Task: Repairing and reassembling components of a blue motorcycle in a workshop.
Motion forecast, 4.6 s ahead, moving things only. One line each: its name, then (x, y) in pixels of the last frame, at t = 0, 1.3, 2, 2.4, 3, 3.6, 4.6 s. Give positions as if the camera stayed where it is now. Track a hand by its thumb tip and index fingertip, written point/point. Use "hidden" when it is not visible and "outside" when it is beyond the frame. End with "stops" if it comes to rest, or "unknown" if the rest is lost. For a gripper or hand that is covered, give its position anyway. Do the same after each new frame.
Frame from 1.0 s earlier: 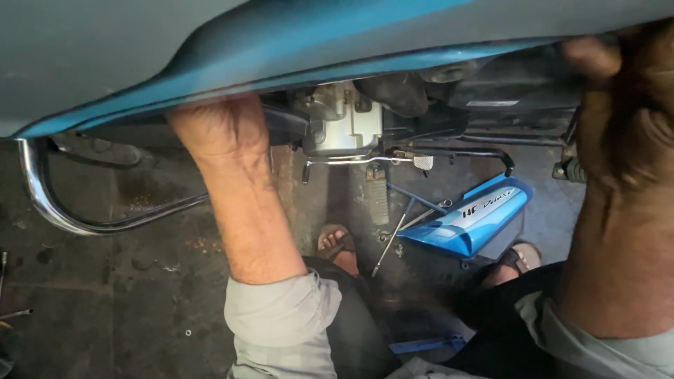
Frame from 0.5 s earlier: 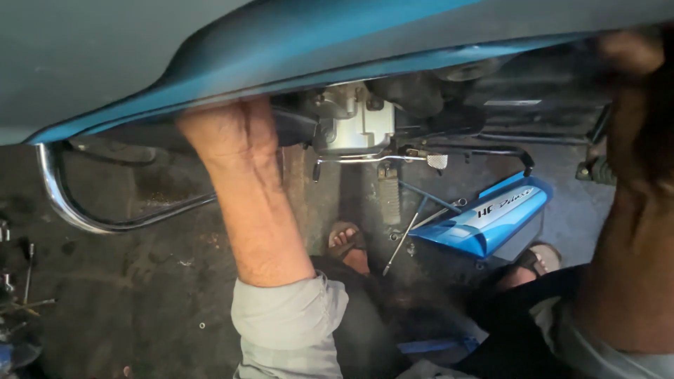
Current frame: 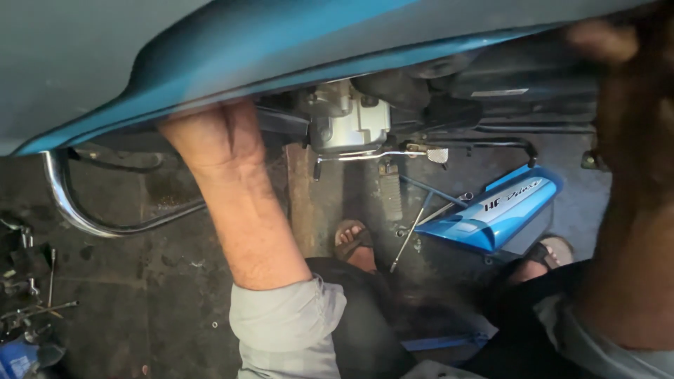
blue and grey motorcycle fuel tank: (274, 40) (246, 10) (262, 11) (270, 16) outside stops
left hand: (196, 52)/(187, 39) (206, 111)/(157, 85) (215, 99)/(176, 64) (211, 91)/(190, 65) (219, 123)/(262, 131) (360, 180)/(364, 180) (428, 202)/(416, 189)
right hand: (639, 90)/(587, 41) (606, 11)/(563, 5) (576, 3)/outside (580, 10)/outside (507, 46)/outside (470, 10)/outside (451, 159)/(454, 112)

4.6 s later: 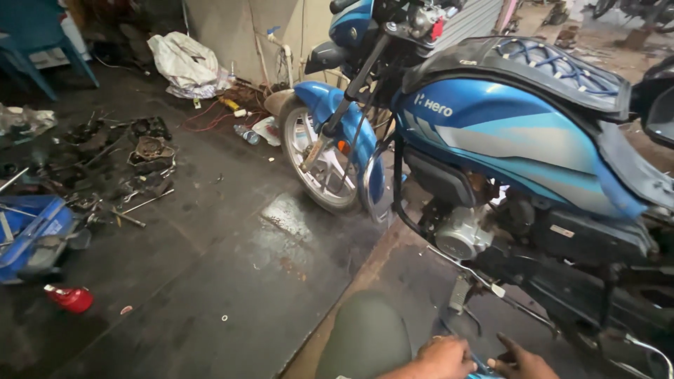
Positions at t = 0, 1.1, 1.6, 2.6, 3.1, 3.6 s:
left hand: (474, 369)/(465, 356) outside/(487, 378) outside/(491, 373) unknown
right hand: (490, 363)/(503, 333) (492, 349)/(493, 355) outside/(522, 345) unknown

